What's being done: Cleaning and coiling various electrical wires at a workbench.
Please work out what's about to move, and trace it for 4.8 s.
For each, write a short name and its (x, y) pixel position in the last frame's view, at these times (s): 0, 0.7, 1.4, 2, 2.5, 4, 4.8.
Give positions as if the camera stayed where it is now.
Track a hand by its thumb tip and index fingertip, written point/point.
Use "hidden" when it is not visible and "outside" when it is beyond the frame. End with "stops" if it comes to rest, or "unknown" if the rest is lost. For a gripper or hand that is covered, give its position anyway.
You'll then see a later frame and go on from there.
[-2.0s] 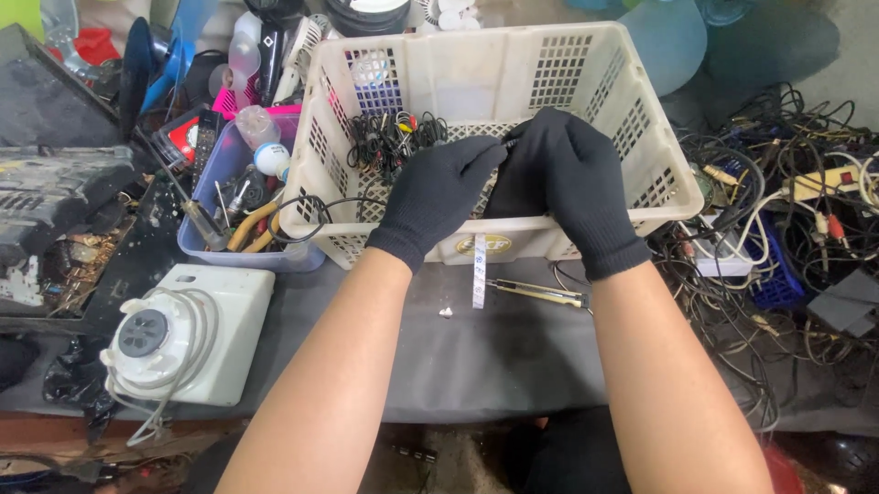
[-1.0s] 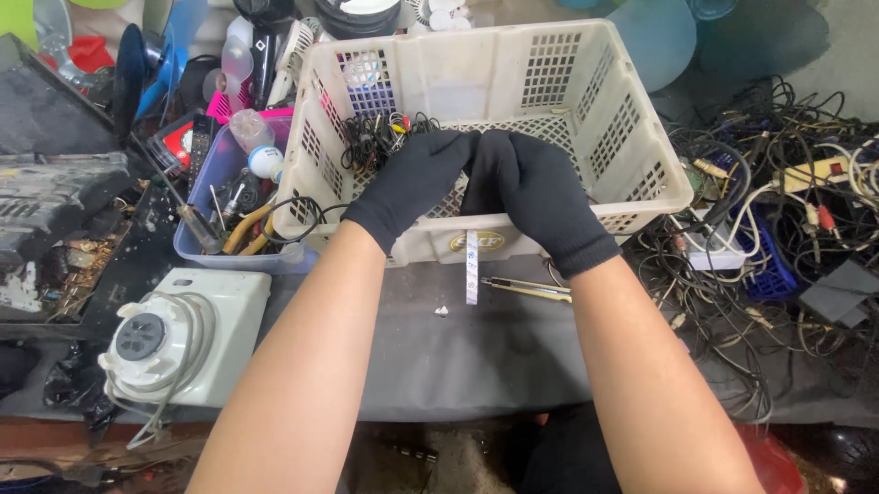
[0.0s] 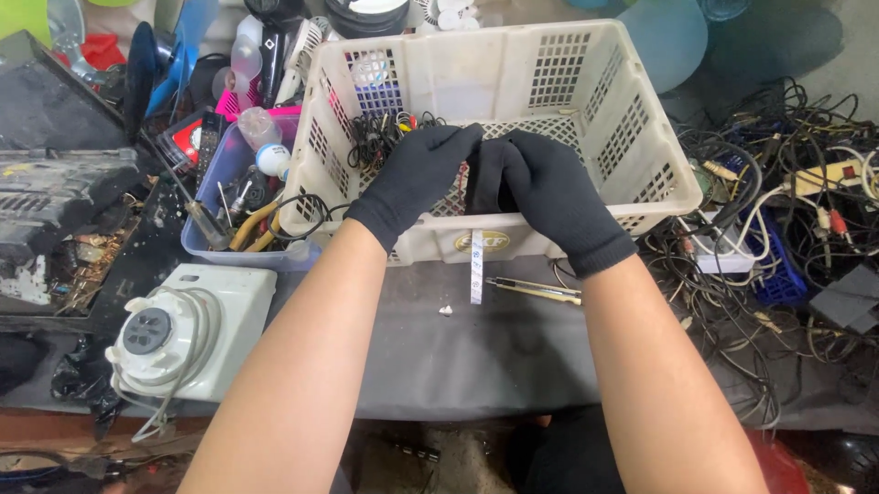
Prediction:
black satin cloth: (489, 178) (521, 164) (571, 136) (535, 153) (506, 183) (497, 194) (517, 215)
left hand: (467, 128)/(475, 141) (488, 125)/(496, 122) (492, 138)/(500, 126) (497, 138)/(503, 125) (483, 146)/(488, 145) (494, 171)/(494, 161) (493, 206)/(496, 179)
right hand: (500, 140)/(500, 156) (548, 95)/(536, 100) (629, 89)/(592, 78) (571, 96)/(545, 75) (491, 143)/(505, 127) (509, 118)/(510, 157) (498, 138)/(515, 188)

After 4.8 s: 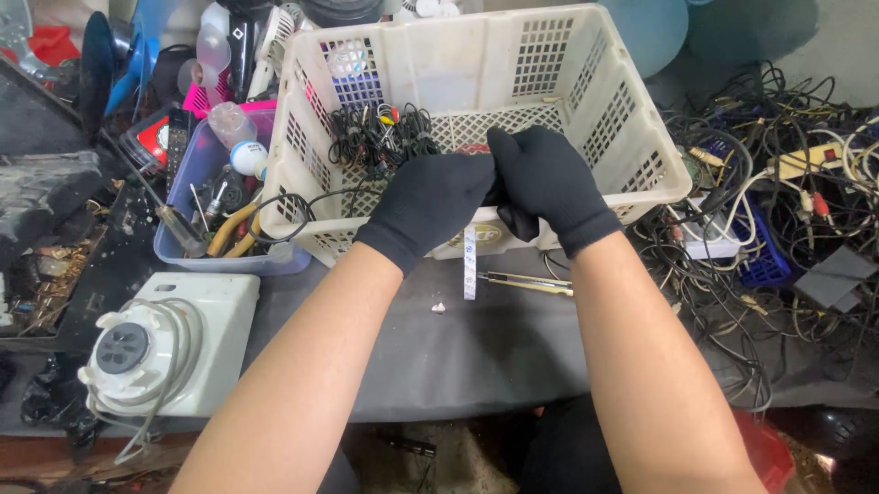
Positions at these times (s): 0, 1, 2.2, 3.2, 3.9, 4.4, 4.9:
black satin cloth: (511, 209) (526, 160) (348, 239) (319, 250) (359, 284) (399, 269) (399, 269)
black cable with metal plug: (308, 203) (322, 201) (258, 219) (250, 173) (238, 220) (255, 220) (428, 149)
left hand: (485, 200)/(488, 172) (483, 141)/(491, 162) (246, 154)/(251, 158) (52, 155)/(55, 143) (367, 185)/(349, 168) (402, 199)/(381, 147) (372, 152)/(371, 150)
right hand: (490, 130)/(508, 181) (570, 79)/(557, 126) (253, 318)/(251, 314) (344, 255)/(330, 222) (367, 184)/(368, 144) (414, 145)/(414, 138) (560, 116)/(536, 108)

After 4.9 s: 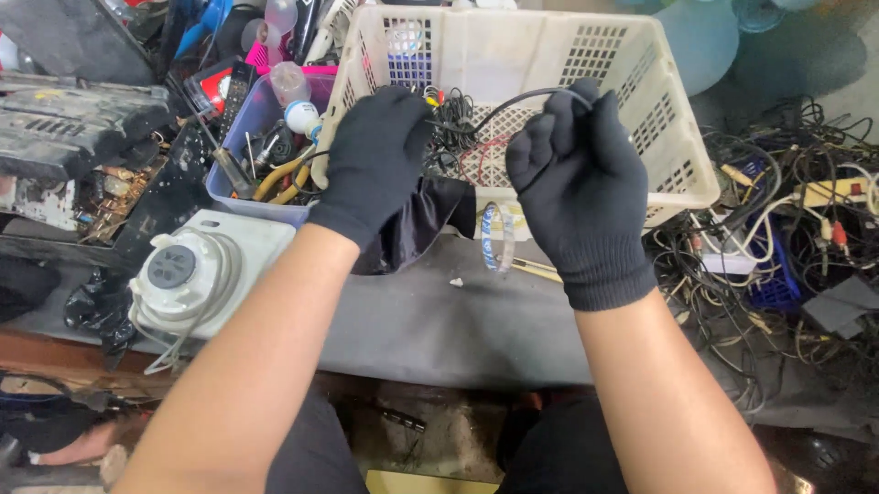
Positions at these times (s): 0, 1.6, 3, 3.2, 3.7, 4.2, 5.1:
black cable with metal plug: (481, 123) (644, 173) (636, 140) (624, 135) (561, 125) (456, 292) (374, 313)
left hand: (427, 122)/(426, 121) (866, 45)/outside (489, 188)/(477, 166) (466, 140)/(461, 128) (404, 60)/(415, 38) (367, 169)/(362, 154) (336, 270)/(326, 262)
right hand: (606, 105)/(587, 94) (572, 182)/(625, 117) (766, 155)/(703, 187) (756, 152)/(686, 180) (728, 159)/(657, 247) (488, 285)/(474, 346) (444, 303)/(447, 323)

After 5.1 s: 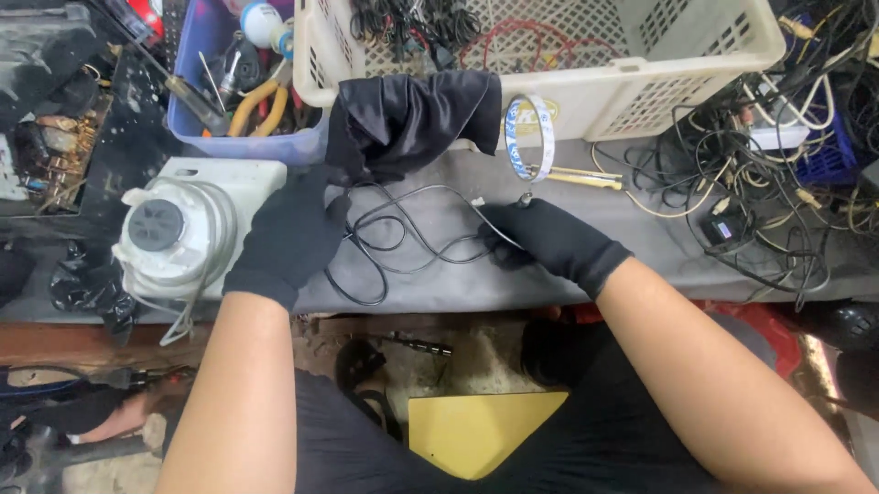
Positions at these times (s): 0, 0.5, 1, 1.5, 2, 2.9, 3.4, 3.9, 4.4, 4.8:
black cable with metal plug: (398, 236) (364, 233) (371, 232) (360, 221) (334, 214) (345, 208) (336, 203) (345, 212) (420, 211) (453, 212)
left hand: (346, 193)/(331, 186) (510, 235)/(516, 186) (489, 246)/(483, 229) (472, 207)/(477, 191) (455, 146)/(463, 119) (480, 157)/(486, 157) (478, 160)/(477, 172) (534, 197)/(524, 183) (570, 230)/(608, 188) (573, 237)/(587, 221)
right hand: (477, 214)/(480, 236) (496, 194)/(494, 194) (557, 280)/(517, 201) (511, 236)/(497, 229) (473, 158)/(471, 141) (472, 131)/(472, 120) (445, 140)/(456, 112) (516, 186)/(523, 174) (732, 120)/(701, 121) (749, 117)/(720, 123)

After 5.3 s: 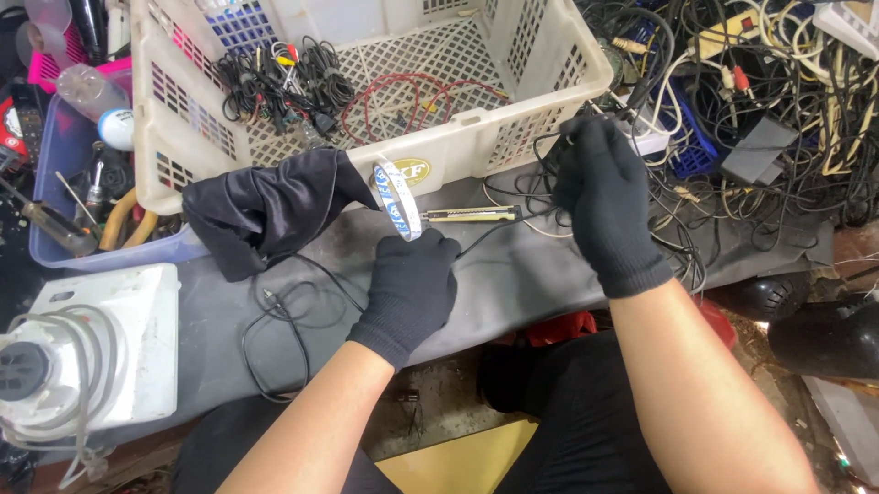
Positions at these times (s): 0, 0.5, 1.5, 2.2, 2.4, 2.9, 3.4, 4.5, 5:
black cable with metal plug: (309, 302) (286, 297) (313, 286) (305, 290) (302, 291) (302, 290) (305, 288) (312, 299) (313, 298)
left hand: (445, 273)/(448, 258) (396, 269)/(405, 247) (520, 268)/(501, 269) (487, 263)/(472, 245) (483, 257)/(476, 219) (464, 241)/(470, 233) (469, 228)/(473, 220) (484, 252)/(462, 190) (486, 248)/(468, 194)
right hand: (591, 122)/(562, 129) (661, 104)/(632, 110) (522, 158)/(498, 166) (467, 239)/(474, 259) (457, 246)/(470, 275) (475, 241)/(469, 248) (515, 218)/(502, 226) (462, 223)/(461, 219) (486, 187)/(476, 206)

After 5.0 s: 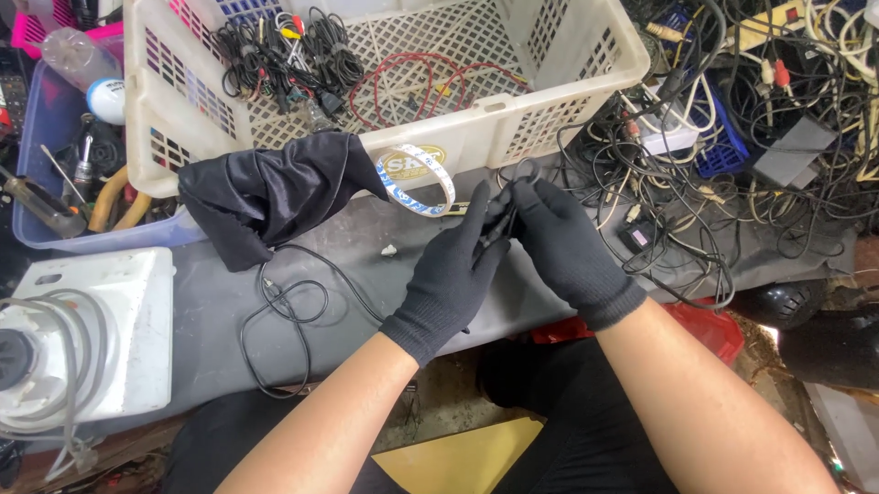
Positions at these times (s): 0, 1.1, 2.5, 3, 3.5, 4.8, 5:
left hand: (501, 245)/(484, 187) (497, 227)/(489, 249) (477, 208)/(467, 203) (483, 212)/(476, 216) (489, 204)/(492, 206) (480, 264)/(479, 229) (488, 259)/(485, 223)
right hand: (505, 180)/(492, 200) (495, 214)/(500, 229) (480, 217)/(481, 228) (471, 215)/(475, 208) (477, 212)/(478, 211) (513, 197)/(504, 195) (517, 196)/(505, 197)

